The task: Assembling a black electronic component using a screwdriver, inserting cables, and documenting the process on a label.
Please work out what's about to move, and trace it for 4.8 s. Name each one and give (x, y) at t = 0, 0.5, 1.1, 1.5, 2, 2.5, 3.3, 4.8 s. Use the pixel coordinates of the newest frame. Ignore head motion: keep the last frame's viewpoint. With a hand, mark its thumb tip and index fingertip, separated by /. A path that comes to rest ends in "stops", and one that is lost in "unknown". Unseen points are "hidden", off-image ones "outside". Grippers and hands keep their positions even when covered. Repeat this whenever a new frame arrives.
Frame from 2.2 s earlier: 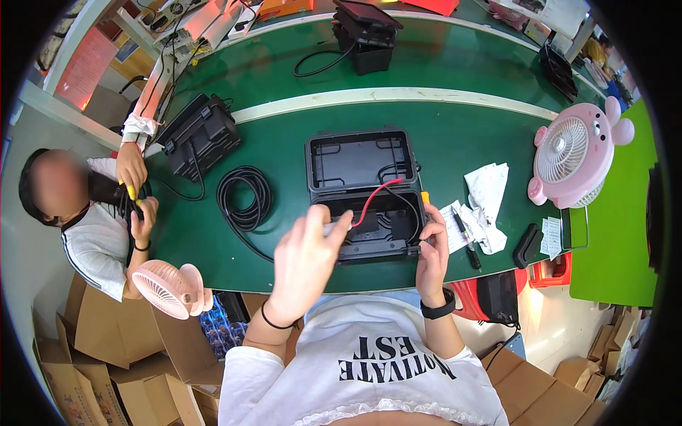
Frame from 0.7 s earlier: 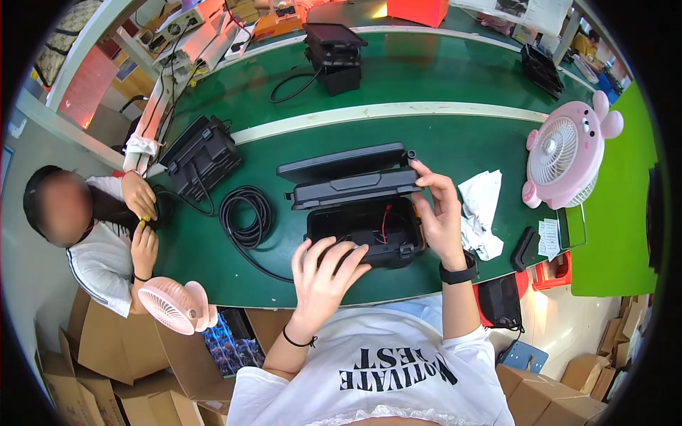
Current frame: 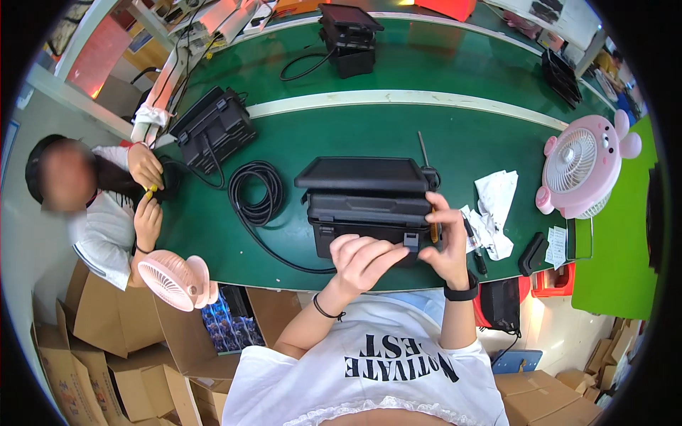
black plastic case with solar panel lid: (369, 208) (369, 207) (367, 204) (365, 204) (366, 204) (366, 195) (366, 182) (359, 187)
black plastic case with solar panel lid: (350, 39) (350, 39) (350, 39) (350, 39) (350, 39) (350, 39) (350, 39) (450, 103)
long screwdriver with yellow handle: (429, 197) (430, 199) (431, 197) (428, 195) (429, 198) (426, 188) (457, 187) (459, 222)
left hand: (397, 252)/(406, 247) (346, 242)/(323, 221) (329, 223)/(314, 189) (325, 218)/(302, 185) (324, 216)/(306, 170) (329, 206)/(305, 171) (378, 189)/(379, 155) (444, 167)/(455, 143)
right hand: (413, 255)/(429, 215) (398, 248)/(427, 211) (403, 228)/(422, 213) (405, 226)/(418, 202) (414, 209)/(415, 197) (410, 196)/(424, 167) (452, 219)/(456, 206) (442, 254)/(442, 245)

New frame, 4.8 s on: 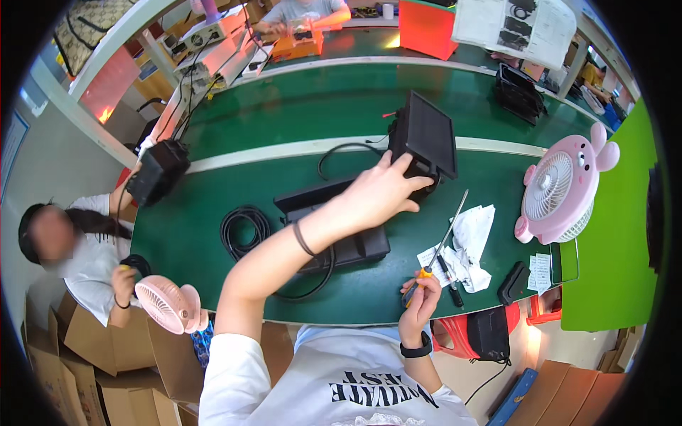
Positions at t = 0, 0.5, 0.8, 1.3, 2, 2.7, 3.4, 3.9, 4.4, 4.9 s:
black plastic case with solar panel lid: (336, 226) (313, 230) (308, 225) (307, 224) (308, 221) (312, 222) (313, 268) (321, 282) (250, 189) (224, 178)
long screwdriver with yellow handle: (435, 256) (382, 276) (363, 278) (362, 274) (350, 284) (339, 285) (404, 236) (417, 239) (416, 239) (432, 243)
left hand: (415, 205)/(426, 181) (320, 203)/(307, 191) (314, 196)/(299, 186) (314, 194)/(301, 183) (313, 194)/(299, 184) (310, 195)/(297, 180) (332, 309)/(314, 300) (345, 324)/(343, 323) (252, 191)/(233, 170) (338, 167)/(332, 137)
right hand: (418, 287)/(418, 279) (399, 299)/(400, 287) (382, 301)/(377, 290) (383, 302)/(373, 289) (370, 314)/(358, 301) (356, 314)/(350, 295) (370, 284)/(380, 263) (378, 281)/(385, 276) (393, 277)/(388, 270) (404, 277)/(399, 276)

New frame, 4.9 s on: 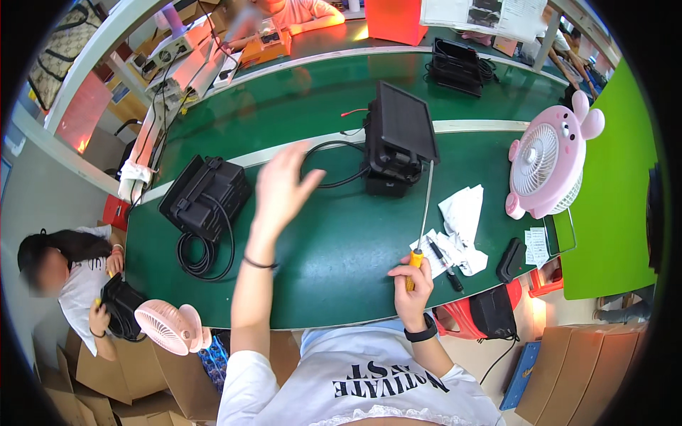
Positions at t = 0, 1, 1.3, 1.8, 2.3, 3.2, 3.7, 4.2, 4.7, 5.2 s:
black plastic case with solar panel lid: (399, 138) (377, 219) (362, 222) stops
long screwdriver with yellow handle: (421, 234) (439, 232) (442, 233) (441, 236) (440, 232) (439, 233) (438, 232) (436, 233) (438, 232) (433, 228)
coiled black cable with plug: hidden hidden (347, 248) (339, 250) (249, 261) (248, 269) stops
left hand: (316, 171)/(305, 142) (332, 230)/(369, 196) (330, 209)/(323, 166) (343, 263)/(338, 241) (241, 294)/(233, 291) (322, 245)/(329, 234) (341, 253)/(337, 242) (314, 283)/(335, 272) (326, 284)/(331, 277) (359, 261)/(360, 242)
right hand: (398, 272)/(392, 272) (404, 272)/(414, 266) (405, 272)/(420, 264) (404, 272)/(420, 264) (404, 270)/(419, 261) (404, 269)/(418, 262) (403, 271)/(418, 263) (403, 273)/(417, 264) (404, 268)/(417, 261) (404, 270)/(403, 254)

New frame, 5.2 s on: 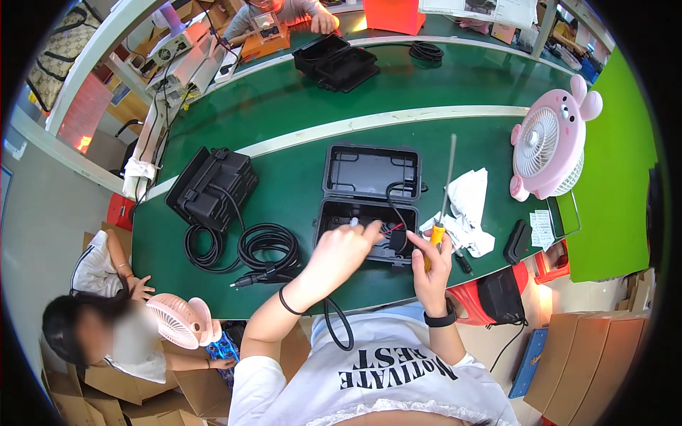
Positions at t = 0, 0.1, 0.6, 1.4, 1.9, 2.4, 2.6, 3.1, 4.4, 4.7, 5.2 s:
black plastic case with solar panel lid: (370, 204) (371, 205) (369, 206) (365, 211) (360, 204) (357, 199) (356, 197) (349, 194) (350, 185) (350, 192) (350, 191)
long screwdriver with yellow handle: (442, 209) (435, 203) (452, 144) (474, 167) (466, 157) (454, 155) (450, 153) (444, 148) (443, 122) (446, 155) (449, 158)
left hand: (371, 244)/(371, 225) (390, 265)/(395, 225) (386, 264)/(405, 239) (388, 261)/(397, 227) (352, 255)/(341, 231) (336, 245)/(324, 229) (336, 239)/(319, 222) (331, 240)/(315, 227) (330, 243)/(311, 234) (326, 236)/(308, 223) (322, 232)/(315, 223)
right hand: (415, 252)/(414, 235) (416, 251)/(412, 234) (436, 173)/(445, 145) (423, 206)/(453, 182) (414, 197)/(445, 172) (410, 191)/(436, 167) (409, 186)/(433, 163) (405, 188)/(429, 160) (404, 159)/(430, 132) (404, 198)/(430, 170) (403, 201)/(431, 175)

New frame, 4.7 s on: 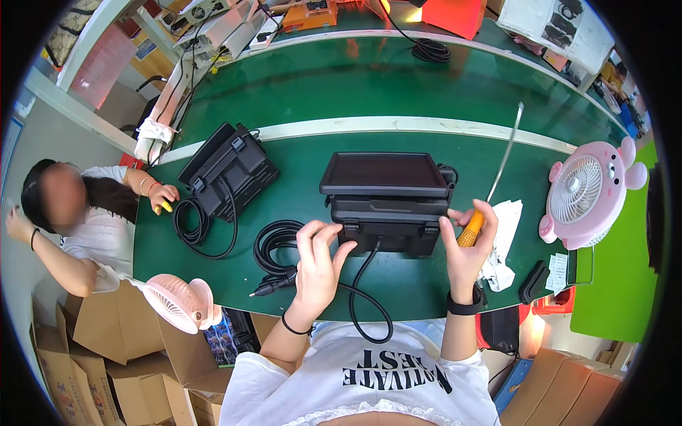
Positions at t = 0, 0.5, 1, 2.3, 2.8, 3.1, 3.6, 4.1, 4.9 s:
black plastic case with solar panel lid: (387, 202) (386, 201) (388, 201) (393, 201) (395, 199) (398, 194) (398, 161) (397, 164) (398, 153)
long screwdriver with yellow handle: (493, 186) (495, 190) (497, 196) (486, 167) (485, 181) (486, 185) (470, 145) stops
left hand: (350, 242)/(335, 228) (347, 238)/(343, 229) (346, 232)/(338, 229) (360, 194)/(337, 159) (362, 208)/(339, 161) (370, 207)/(344, 159) (372, 167)/(352, 128) (370, 171)/(350, 132) (371, 161)/(353, 122)
right hand: (441, 220)/(474, 198) (438, 222)/(473, 203) (444, 224)/(473, 211) (431, 203)/(460, 184) (431, 215)/(466, 193) (433, 217)/(468, 196) (435, 169)/(457, 154) (436, 163)/(456, 152) (433, 163)/(456, 156)

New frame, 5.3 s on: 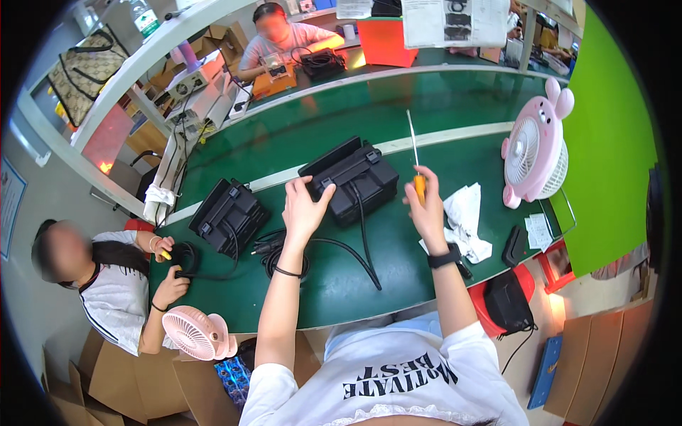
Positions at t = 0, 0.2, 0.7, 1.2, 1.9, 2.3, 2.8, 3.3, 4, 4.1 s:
long screwdriver with yellow handle: (416, 162) (407, 198) (399, 224) (390, 221) (383, 226) (378, 225) (379, 226) (378, 226) (380, 240) (399, 234)
left hand: (333, 188)/(307, 176) (340, 184)/(318, 163) (360, 172)/(347, 144) (342, 159)/(341, 154) (340, 160)/(341, 156) (340, 159)/(341, 155) (340, 161)/(340, 156) (341, 161)/(342, 156) (348, 172)/(340, 150) (348, 176)/(340, 154)
right hand: (406, 186)/(416, 170) (415, 222)/(422, 202) (412, 246)/(412, 233) (402, 246)/(403, 231) (396, 250)/(396, 232) (393, 252)/(390, 234) (393, 254)/(389, 236) (389, 253)/(382, 235) (399, 251)/(392, 243) (402, 256)/(397, 252)

